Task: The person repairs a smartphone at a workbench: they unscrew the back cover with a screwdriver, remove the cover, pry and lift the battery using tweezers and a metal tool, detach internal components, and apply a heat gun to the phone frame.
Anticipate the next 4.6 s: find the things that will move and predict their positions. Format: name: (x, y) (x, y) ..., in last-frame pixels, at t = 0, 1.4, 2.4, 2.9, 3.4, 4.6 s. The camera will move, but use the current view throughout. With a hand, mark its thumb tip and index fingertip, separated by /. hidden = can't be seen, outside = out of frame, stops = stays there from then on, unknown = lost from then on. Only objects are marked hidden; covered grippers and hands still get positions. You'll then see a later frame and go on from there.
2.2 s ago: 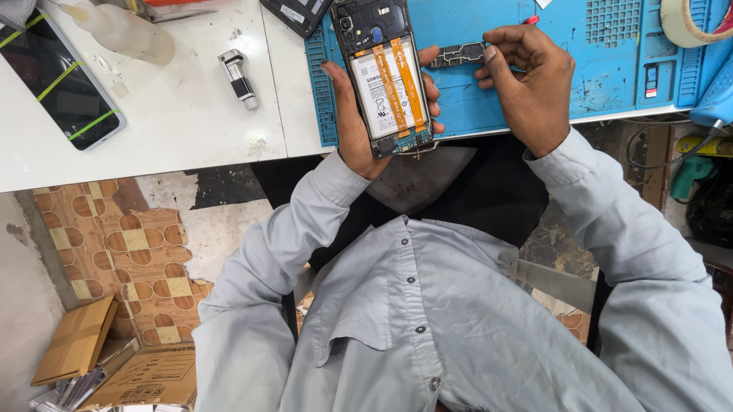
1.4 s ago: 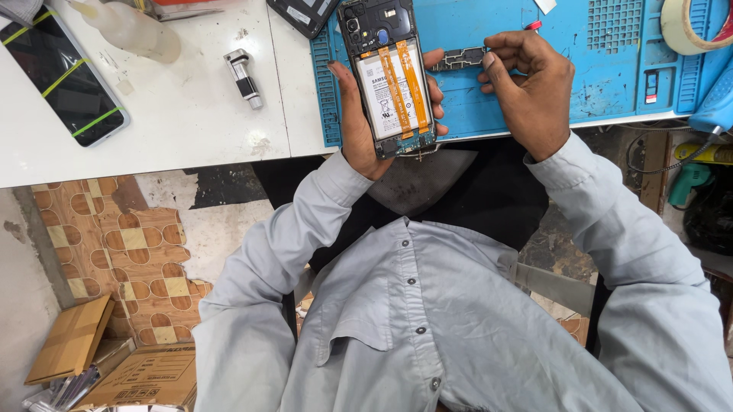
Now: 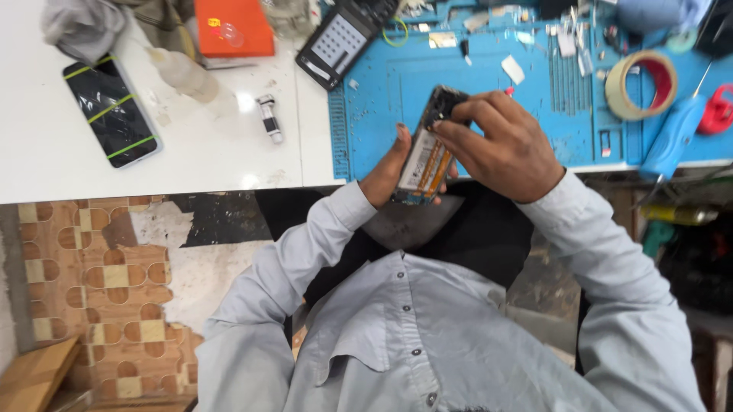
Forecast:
opened smartphone with exposed battery: (428, 147) (394, 194) (415, 152) (423, 145) (424, 143) (383, 117)
black motherboard cover: (447, 106) hidden (435, 111) (439, 105) (440, 101) (372, 76)
left hand: (395, 129)/(450, 145) (355, 144)/(425, 177) (376, 118)/(441, 149) (387, 119)/(448, 139) (384, 118)/(448, 138) (326, 109)/(405, 103)
right hand: (444, 141)/(440, 125) (397, 169)/(395, 152) (441, 131)/(447, 95) (441, 129)/(452, 87) (441, 126)/(446, 105) (437, 91)/(437, 83)

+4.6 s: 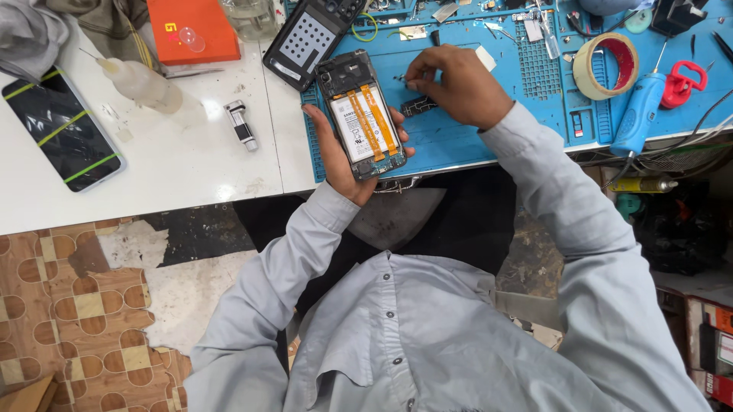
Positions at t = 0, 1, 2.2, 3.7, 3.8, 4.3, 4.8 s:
opened smartphone with exposed battery: (361, 116) (393, 137) (395, 140) (403, 134) (403, 133) (391, 122) (394, 122)
black motherboard cover: (346, 74) (392, 89) (390, 89) (460, 50) (461, 53) stops
left hand: (301, 112)/(382, 100) (350, 128)/(415, 127) (362, 132)/(416, 137) (353, 116)/(428, 124) (354, 112)/(427, 121) (344, 101)/(416, 110) (350, 101)/(419, 109)
right hand: (413, 86)/(413, 77) (400, 120)/(398, 73) (415, 114)/(397, 68) (477, 28)/(470, 23) (476, 34)/(469, 29) (458, 119)/(455, 98) (446, 130)/(444, 113)

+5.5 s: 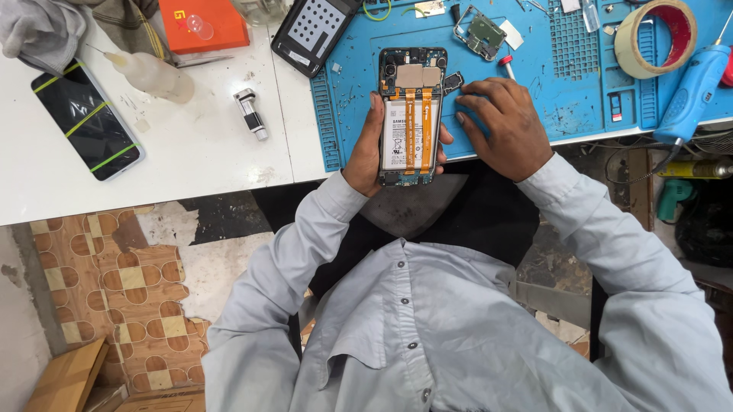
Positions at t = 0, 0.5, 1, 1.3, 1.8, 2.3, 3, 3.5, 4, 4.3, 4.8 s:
opened smartphone with exposed battery: (411, 117) (410, 116) (426, 123) (432, 134) (430, 135) (414, 150) (396, 157) (407, 148) (411, 142) (416, 136) (417, 135)
left hand: (370, 98)/(438, 102) (365, 95)/(435, 99) (382, 108)/(447, 118) (399, 125)/(450, 136) (399, 129)/(447, 144) (389, 136)/(439, 146) (362, 153)/(424, 151) (374, 139)/(433, 139) (375, 145)/(433, 148) (384, 148)/(434, 141) (389, 156)/(431, 141)
right hand: (462, 118)/(461, 102) (461, 120)/(461, 103) (468, 106)/(480, 98) (436, 122)/(444, 107) (434, 126)/(442, 113) (407, 147)/(404, 129) (377, 162)/(378, 148) (390, 148)/(390, 132) (409, 140)/(410, 126) (411, 138)/(406, 121) (411, 146)/(411, 128)

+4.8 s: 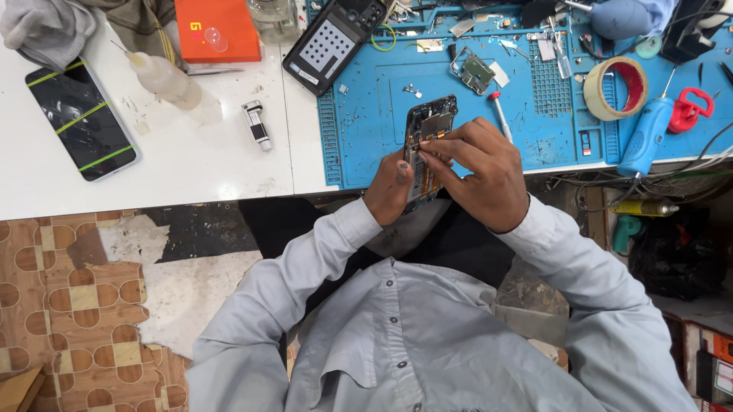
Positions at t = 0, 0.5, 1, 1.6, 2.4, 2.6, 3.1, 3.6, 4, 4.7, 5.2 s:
opened smartphone with exposed battery: (426, 151) (426, 150) (432, 151) (399, 132) (385, 130) (384, 129) (384, 130) (387, 133) (379, 140) (387, 132) (387, 131)
left hand: (403, 167)/(435, 159) (404, 169)/(432, 160) (407, 175)/(437, 161) (351, 119)/(411, 113) (346, 122)/(409, 118) (346, 122)/(407, 116) (346, 120)/(406, 112) (351, 118)/(402, 113) (348, 124)/(395, 117) (348, 116)/(408, 114) (341, 115)/(408, 112)
right hand: (424, 159)/(427, 142) (423, 157)/(426, 140) (429, 162)/(437, 147) (419, 178)/(415, 162) (404, 178)/(400, 163) (403, 179)/(398, 164) (404, 178)/(397, 162) (404, 186)/(390, 173) (383, 205)/(371, 191) (400, 184)/(391, 172) (403, 185)/(397, 162)

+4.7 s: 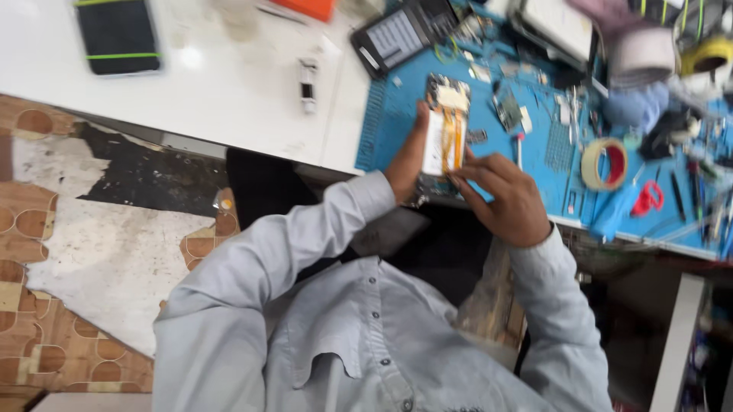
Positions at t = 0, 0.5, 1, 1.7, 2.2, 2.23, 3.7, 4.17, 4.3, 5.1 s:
opened smartphone with exposed battery: (444, 135) (453, 133) (458, 133) (469, 148) (455, 130) (454, 130) (468, 139) (471, 143) (469, 141) (452, 146)
left hand: (416, 107)/(466, 125) (423, 103)/(472, 123) (423, 104)/(476, 127) (478, 150)/(483, 147) (456, 116)/(478, 126) (456, 115)/(478, 125) (468, 133)/(492, 135) (471, 167)/(492, 136) (479, 154)/(492, 136) (463, 134)/(474, 137)
right hand: (458, 185)/(455, 171) (456, 187)/(461, 164) (488, 160)/(496, 155) (498, 141)/(504, 136) (461, 191)/(472, 178) (461, 190)/(471, 178) (471, 197)/(482, 169) (505, 170)/(505, 164) (504, 172)/(503, 163) (458, 206)/(452, 191)

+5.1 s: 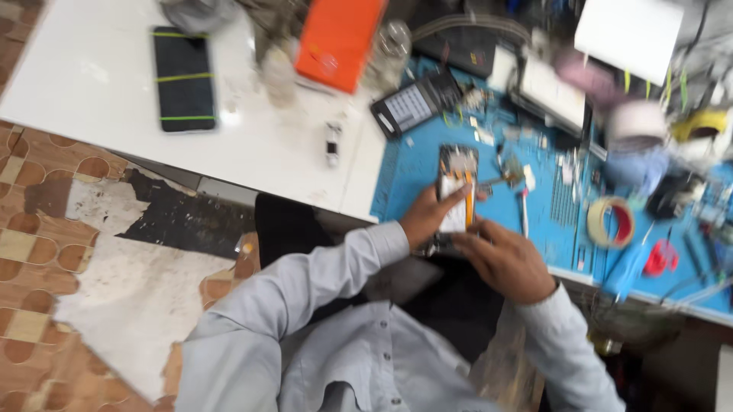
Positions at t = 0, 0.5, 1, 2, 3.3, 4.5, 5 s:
opened smartphone with exposed battery: (457, 197) (442, 203) (425, 208) (436, 199) (450, 202) (420, 226) (427, 201)
metal tweezers: (316, 87) (316, 87) (316, 87) (316, 87) (316, 87) hidden (410, 95)
left hand: (465, 186)/(477, 190) (452, 189)/(464, 193) (431, 186)/(438, 195) (439, 177)/(461, 184) (457, 186)/(472, 194) (423, 179)/(442, 185) (434, 180)/(453, 186)
right hand: (461, 250)/(455, 236) (428, 277)/(426, 254) (411, 274)/(412, 251) (465, 245)/(475, 234) (440, 151)/(445, 147) (274, 100)/(284, 94) (356, 89)/(356, 84)

